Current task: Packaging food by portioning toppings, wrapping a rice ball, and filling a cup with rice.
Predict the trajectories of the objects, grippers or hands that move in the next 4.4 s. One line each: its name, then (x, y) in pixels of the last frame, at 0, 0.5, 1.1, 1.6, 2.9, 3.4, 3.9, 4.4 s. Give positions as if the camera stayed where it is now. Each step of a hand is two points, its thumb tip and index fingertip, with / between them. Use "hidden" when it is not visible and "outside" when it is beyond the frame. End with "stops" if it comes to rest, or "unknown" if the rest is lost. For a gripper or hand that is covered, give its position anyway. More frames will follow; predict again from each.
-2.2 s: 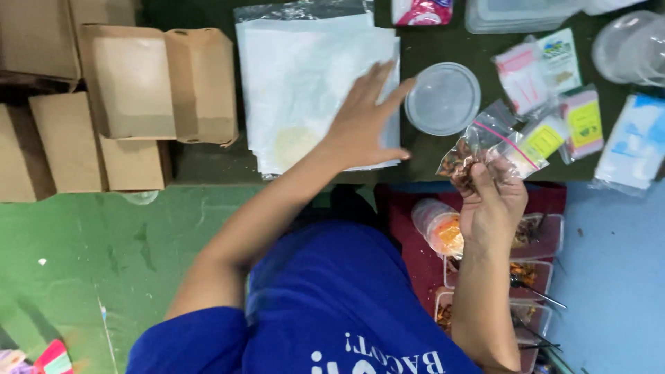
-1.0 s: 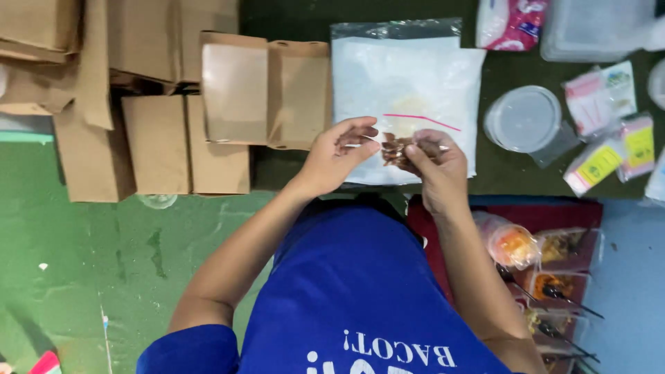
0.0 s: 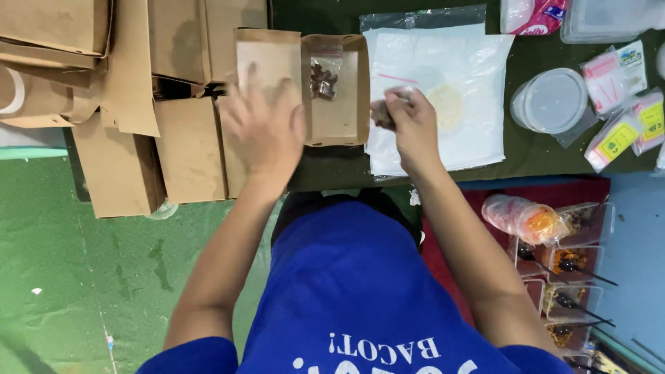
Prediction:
small zip bag of dark brown topping: (389, 105) (346, 82) (344, 75) (345, 73) (338, 83) stops
clear plastic cup: (447, 107) (447, 107) (447, 107) (447, 107) (528, 83) (546, 75) (449, 100) (444, 100)
white rice ball: (447, 107) (447, 107) (447, 107) (447, 107) (528, 83) (549, 75) (449, 101) (443, 101)
left hand: (298, 105)/(287, 82) (245, 126)/(252, 95) (256, 126)/(256, 97) (350, 104)/(352, 85) (420, 147)/(417, 119) (411, 151)/(411, 126) stops
right hand: (389, 96)/(384, 96) (365, 68)/(372, 41) (343, 99)/(336, 91) (415, 125)/(430, 104) (510, 115)/(559, 65) (554, 101)/(573, 52) (449, 121)/(487, 73) (428, 135)/(455, 78)

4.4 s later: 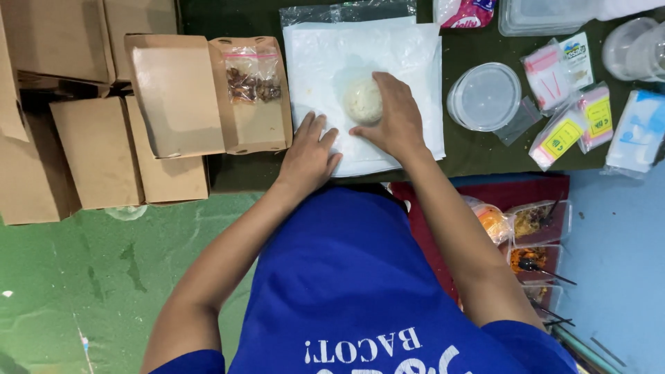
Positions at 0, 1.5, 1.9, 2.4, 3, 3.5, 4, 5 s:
clear plastic cup: (366, 100) (366, 100) (367, 101) (369, 99) (370, 100) (370, 101) (371, 91) (508, 92)
left hand: (341, 156)/(336, 130) (342, 106)/(343, 98) (354, 120)/(344, 86) (372, 125)/(362, 76) (374, 127)/(366, 77) (374, 127)/(368, 81) (375, 119)/(363, 64) (337, 148)/(333, 130)
right hand: (352, 136)/(375, 76) (375, 98)/(392, 88) (373, 102)/(390, 89) (375, 98)/(390, 87) (381, 98)/(391, 85) (371, 137)/(391, 80) (408, 111)/(433, 69) (514, 120)/(512, 119)

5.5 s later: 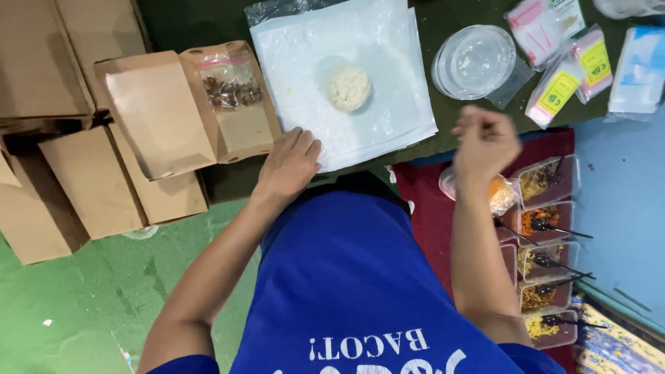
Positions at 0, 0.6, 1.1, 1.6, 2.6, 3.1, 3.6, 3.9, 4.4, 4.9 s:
white wrapping paper sheet: (344, 85) (346, 87) (341, 72) (340, 69) (349, 76) (351, 87) (345, 92) (340, 94) stops
left hand: (315, 166)/(317, 144) (317, 146)/(314, 148) (338, 109)/(336, 106) (330, 93)/(325, 96) (341, 28)/(339, 41) (341, 99)/(341, 96) (339, 107)/(340, 99) (325, 83)/(314, 69) (321, 102)/(309, 89) (309, 93)/(294, 100)
right hand: (474, 110)/(470, 112) (373, 137)/(373, 135) (372, 97)/(370, 92) (362, 108)/(359, 103) (371, 103)/(358, 89) (361, 112)/(358, 101) (354, 115)/(345, 86) (365, 113)/(345, 86) (366, 115)/(340, 93) (356, 115)/(341, 90)

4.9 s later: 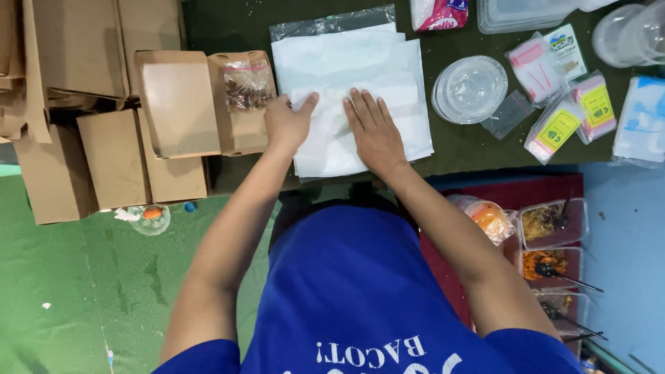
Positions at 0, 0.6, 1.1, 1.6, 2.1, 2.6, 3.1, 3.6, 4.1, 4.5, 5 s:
white wrapping paper sheet: (346, 108) (341, 106) (338, 101) (337, 99) (339, 99) (342, 100) (346, 96) (366, 100) stops
left hand: (315, 99)/(302, 104) (314, 121)/(280, 67) (300, 112)/(291, 92) (297, 107)/(304, 104) (309, 100)/(303, 76) (315, 104)/(307, 94) (328, 102)/(317, 91) (367, 89)/(348, 85) (353, 105)/(354, 93) (368, 116)/(362, 94) (367, 118)/(359, 96)
right hand: (357, 124)/(345, 100) (339, 116)/(337, 103) (343, 113)/(341, 110) (338, 118)/(335, 109) (338, 119)/(338, 115) (339, 118)/(339, 115) (342, 120)/(339, 116) (379, 109)/(370, 102) (376, 94)/(376, 94) (384, 87)/(381, 82) (385, 91)/(392, 83)

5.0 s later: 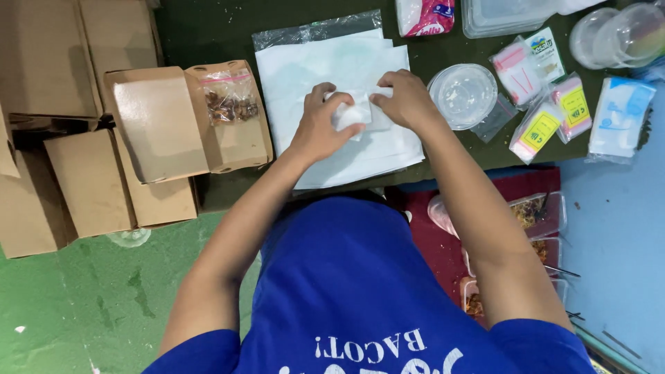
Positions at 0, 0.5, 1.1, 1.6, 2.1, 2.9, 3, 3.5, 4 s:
white wrapping paper sheet: (359, 110) (357, 111) (350, 116) (351, 108) (343, 114) (334, 113) (334, 114) (326, 118) (324, 116)
left hand: (360, 127)/(350, 106) (353, 116)/(334, 76) (338, 116)/(332, 97) (341, 105)/(337, 95) (345, 108)/(344, 90) (346, 85)/(327, 101) (336, 91)/(325, 101) (322, 95)/(316, 111) (311, 103)/(307, 124)
right hand: (375, 98)/(381, 88) (373, 101)/(380, 95) (377, 101)/(379, 93) (358, 115)/(379, 106) (345, 109)/(363, 98) (338, 121)/(343, 104) (338, 118)/(344, 108) (326, 135)/(325, 130) (327, 129)/(327, 124)

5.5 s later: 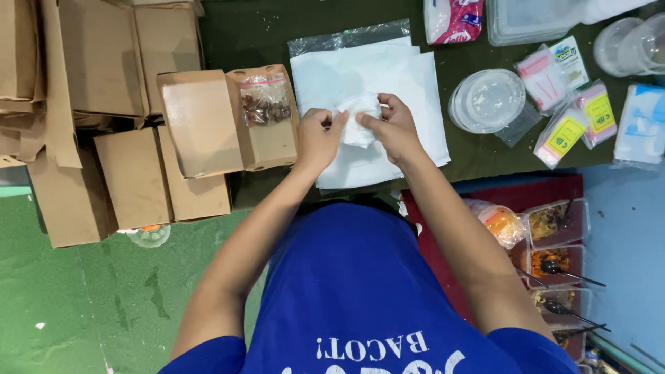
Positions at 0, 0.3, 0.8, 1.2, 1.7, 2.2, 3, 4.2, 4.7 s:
white wrapping paper sheet: (357, 121) (362, 108) (362, 98) (368, 104) (321, 136) (267, 141) (281, 141) (263, 143) (266, 141)
left hand: (344, 112)/(336, 130) (346, 99)/(335, 93) (361, 112)/(350, 89) (360, 137)/(355, 117) (315, 145)/(299, 126) (256, 147)/(244, 133) (276, 156)/(278, 117) (191, 171)/(168, 151) (275, 170)/(273, 145)
right hand: (356, 115)/(369, 99) (361, 106)/(372, 87) (369, 94)/(355, 90) (383, 91)/(368, 91) (327, 125)/(326, 119) (274, 141)/(277, 120) (295, 137)/(298, 106) (274, 173)/(267, 134) (277, 142)/(279, 100)

